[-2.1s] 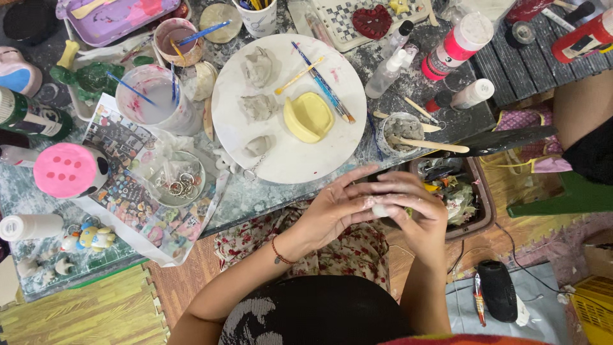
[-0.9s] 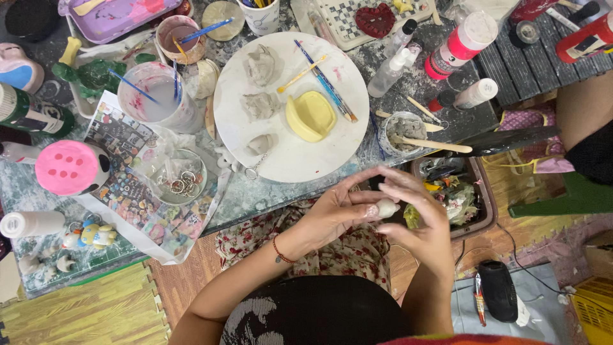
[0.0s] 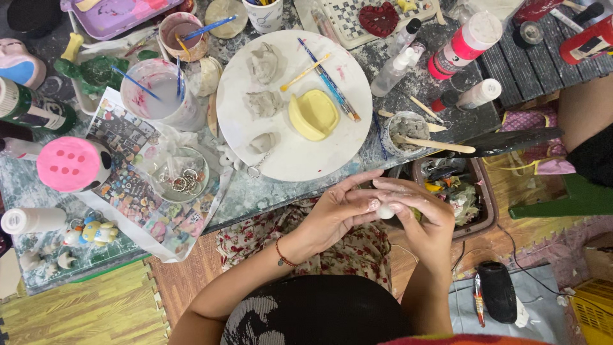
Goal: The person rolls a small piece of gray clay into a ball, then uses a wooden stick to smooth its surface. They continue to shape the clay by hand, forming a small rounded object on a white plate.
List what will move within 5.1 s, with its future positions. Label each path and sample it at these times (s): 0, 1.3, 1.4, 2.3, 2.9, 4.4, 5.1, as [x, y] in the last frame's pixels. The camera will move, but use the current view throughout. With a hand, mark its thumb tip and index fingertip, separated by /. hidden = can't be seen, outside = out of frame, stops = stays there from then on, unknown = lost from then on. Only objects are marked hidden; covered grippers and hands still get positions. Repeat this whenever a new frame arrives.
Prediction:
small gray clay ball: [385, 211] [382, 214] [384, 208] [384, 208] [382, 222] [371, 205] [377, 210]
left hand: [371, 203]/[381, 172] [370, 210]/[371, 155] [372, 207]/[381, 165] [368, 201]/[379, 197] [371, 212]/[391, 189] [376, 225]/[389, 194] [367, 202]/[386, 186]
right hand: [389, 202]/[386, 194] [375, 226]/[377, 199] [375, 223]/[382, 198] [377, 221]/[383, 195] [367, 233]/[378, 205] [366, 213]/[375, 194] [364, 215]/[377, 194]

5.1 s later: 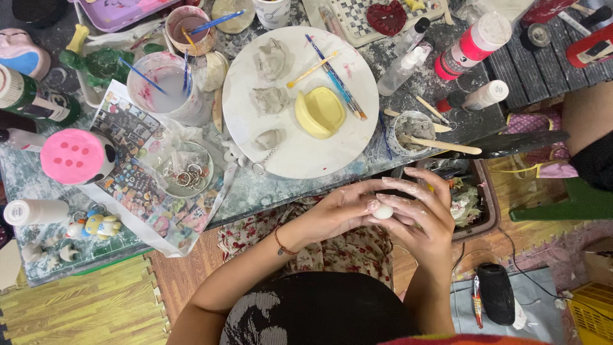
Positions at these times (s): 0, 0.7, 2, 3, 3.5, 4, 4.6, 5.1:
small gray clay ball: [382, 211] [382, 219] [372, 217] [387, 207] [379, 210] [379, 215] [375, 220] [375, 222]
left hand: [372, 203]/[391, 187] [371, 216]/[395, 182] [348, 168]/[396, 164] [331, 157]/[386, 152] [372, 205]/[388, 178] [367, 209]/[388, 176] [364, 219]/[394, 187] [359, 220]/[392, 185]
right hand: [369, 216]/[383, 195] [368, 226]/[379, 200] [360, 228]/[377, 203] [363, 217]/[391, 194] [360, 220]/[378, 192] [365, 227]/[377, 199] [366, 234]/[374, 207] [366, 233]/[373, 208]

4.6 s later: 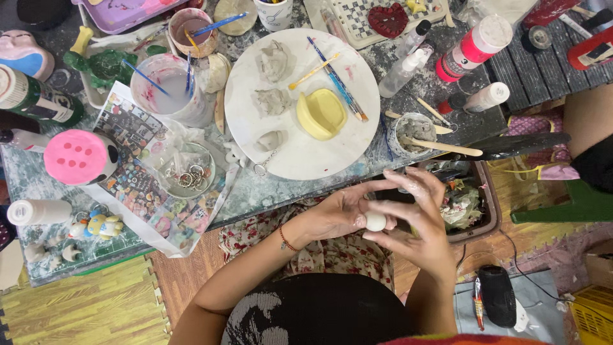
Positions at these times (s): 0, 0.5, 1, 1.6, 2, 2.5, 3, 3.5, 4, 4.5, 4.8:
small gray clay ball: [374, 221] [374, 223] [372, 222] [376, 208] [375, 208] [375, 206] [374, 203] [377, 211] [377, 208] [377, 216] [380, 218]
left hand: [363, 220]/[394, 188] [359, 221]/[392, 186] [362, 222]/[392, 183] [372, 215]/[373, 160] [373, 218]/[365, 151] [373, 217]/[361, 149] [374, 215]/[356, 147] [370, 212]/[376, 161] [373, 220]/[369, 157] [371, 218]/[386, 170] [365, 217]/[384, 174]
right hand: [366, 236]/[374, 208] [366, 234]/[373, 209] [361, 233]/[373, 204] [368, 216]/[380, 195] [367, 217]/[377, 193] [366, 217]/[374, 196] [367, 214]/[374, 192] [362, 217]/[376, 194] [366, 214]/[375, 195] [359, 225]/[379, 195] [360, 224]/[377, 201]

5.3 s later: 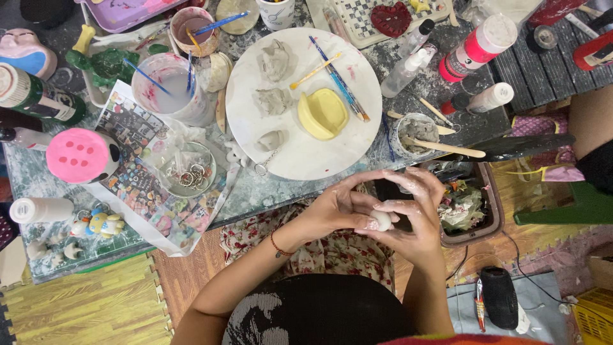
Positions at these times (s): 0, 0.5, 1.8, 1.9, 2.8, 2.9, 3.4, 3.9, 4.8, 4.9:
small gray clay ball: [380, 220] [378, 219] [328, 183] [329, 189] [311, 202] [311, 199] [329, 192] [335, 190] [324, 204] [322, 204]
left hand: [372, 224]/[385, 174] [373, 222]/[384, 171] [327, 185]/[343, 165] [330, 192]/[341, 169] [289, 159]/[339, 147] [287, 153]/[338, 140] [309, 170]/[346, 157] [339, 197]/[350, 168] [317, 208]/[342, 188] [314, 208]/[341, 186]
right hand: [358, 228]/[378, 203] [362, 230]/[377, 202] [325, 196]/[324, 176] [326, 195]/[318, 177] [311, 213]/[312, 184] [310, 214]/[311, 183] [326, 203]/[328, 181] [337, 200]/[336, 178] [318, 218]/[318, 191] [319, 217]/[318, 190]

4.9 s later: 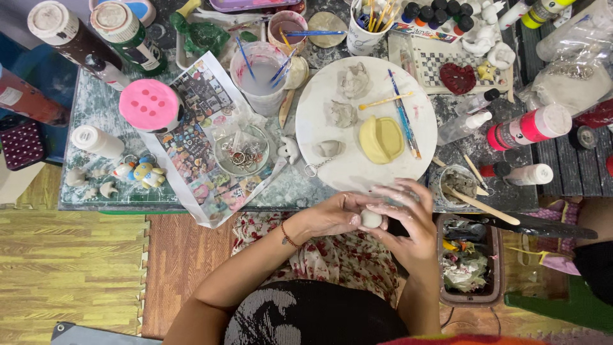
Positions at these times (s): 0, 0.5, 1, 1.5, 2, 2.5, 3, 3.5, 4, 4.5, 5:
small gray clay ball: [371, 218] [365, 177] [355, 175] hidden hidden hidden hidden [360, 178] [360, 178] [360, 178] hidden
gray clay charm with keychain: [329, 149] [329, 149] [327, 149] [332, 150] [334, 152] [334, 153] [334, 153] [331, 150] [331, 150] [312, 157] [150, 147]
left hand: [360, 219]/[387, 209] [338, 183]/[327, 154] [334, 161]/[323, 125] [337, 170]/[319, 128] [339, 170]/[322, 132] [341, 168]/[323, 129] [340, 169]/[322, 129] [342, 173]/[323, 131] [335, 165]/[324, 130] [324, 171]/[302, 127] [168, 156]/[135, 133]
right hand: [362, 229]/[373, 204] [356, 186]/[373, 169] [349, 186]/[364, 172] [338, 169]/[346, 161] [339, 165]/[350, 159] [350, 160]/[357, 158] [344, 163]/[351, 159] [354, 117]/[360, 109] [339, 113]/[344, 107] [339, 117]/[339, 111] [286, 128]/[302, 127]

